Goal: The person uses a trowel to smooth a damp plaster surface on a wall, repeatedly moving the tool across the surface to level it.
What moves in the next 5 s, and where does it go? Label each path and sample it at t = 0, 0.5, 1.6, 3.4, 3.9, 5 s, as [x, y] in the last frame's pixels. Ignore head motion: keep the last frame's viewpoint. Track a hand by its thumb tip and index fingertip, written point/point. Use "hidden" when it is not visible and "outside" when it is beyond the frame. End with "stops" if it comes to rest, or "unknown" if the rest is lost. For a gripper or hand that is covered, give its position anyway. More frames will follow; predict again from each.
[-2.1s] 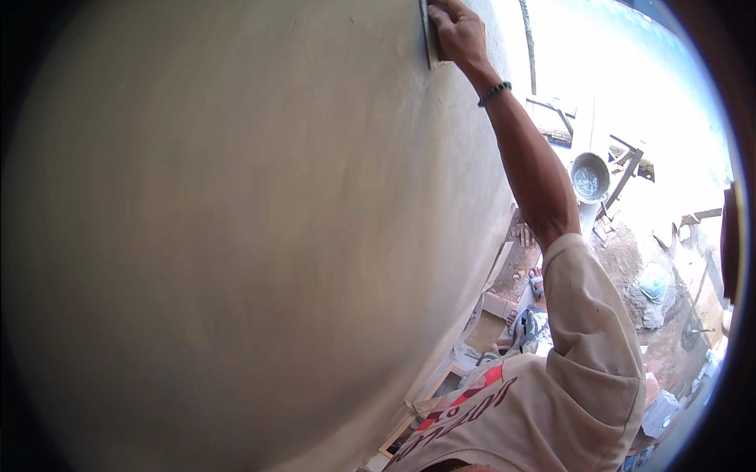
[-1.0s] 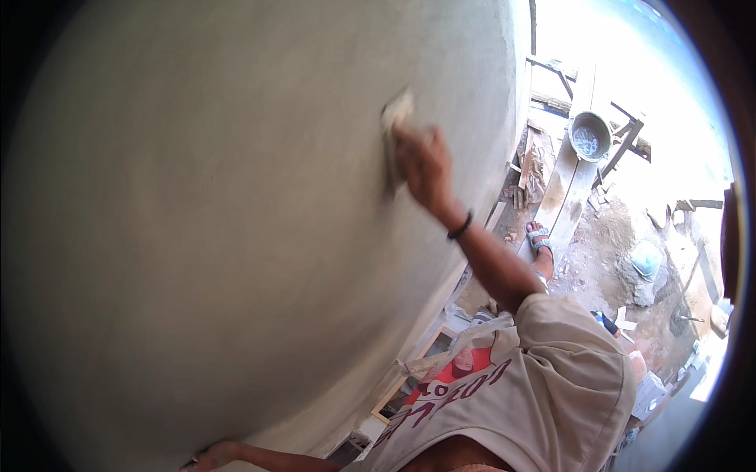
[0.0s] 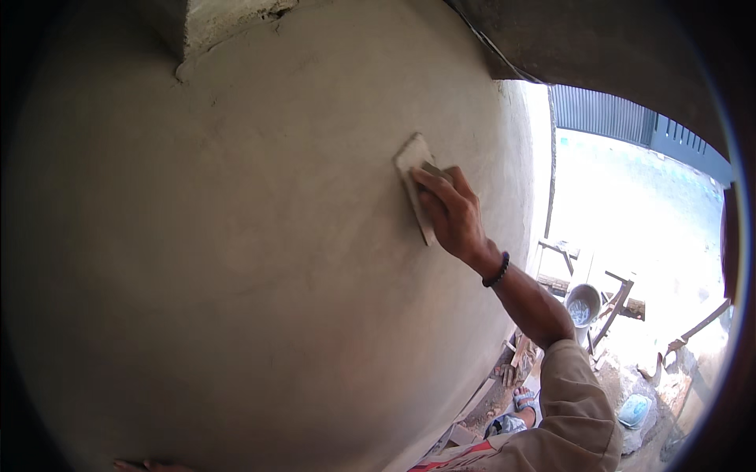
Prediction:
rectangular plastering trowel: [419, 184] [377, 158] [159, 254] [154, 367] [268, 344] [337, 360]
right hand: [429, 184]/[420, 163] [383, 160]/[365, 133] [185, 253]/[142, 254] [167, 339]/[133, 351] [284, 325]/[250, 332] [366, 329]/[350, 319]

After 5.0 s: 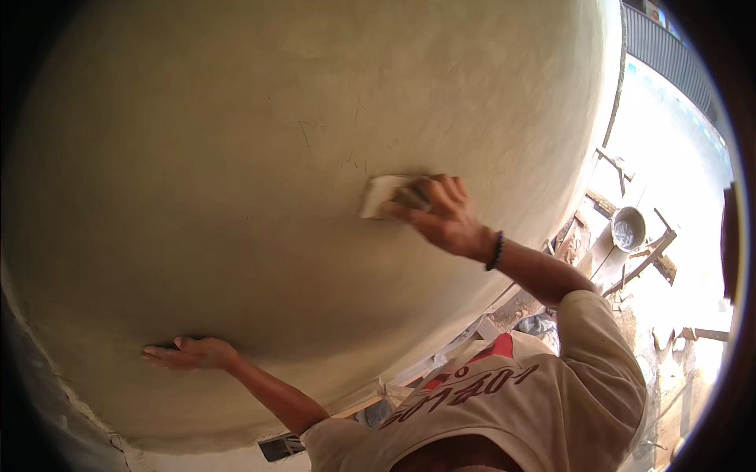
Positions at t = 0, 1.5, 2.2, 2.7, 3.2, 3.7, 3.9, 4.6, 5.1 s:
rectangular plastering trowel: [399, 197] [475, 191] [459, 87] [482, 109] [457, 97] [449, 223] [415, 292] [305, 378] [241, 366]
left hand: [173, 341]/[146, 348] [167, 351]/[143, 351] [171, 348]/[147, 357] [183, 338]/[149, 347] [211, 343]/[180, 354] [294, 352]/[277, 364] [336, 337]/[323, 349] [322, 375]/[295, 382] [246, 357]/[220, 365]
right hand: [433, 164]/[417, 150] [474, 204]/[475, 190] [468, 105]/[458, 90] [483, 120]/[479, 101] [465, 98]/[455, 75] [453, 231]/[441, 204] [417, 293]/[405, 267] [393, 315]/[399, 320] [464, 288]/[465, 290]

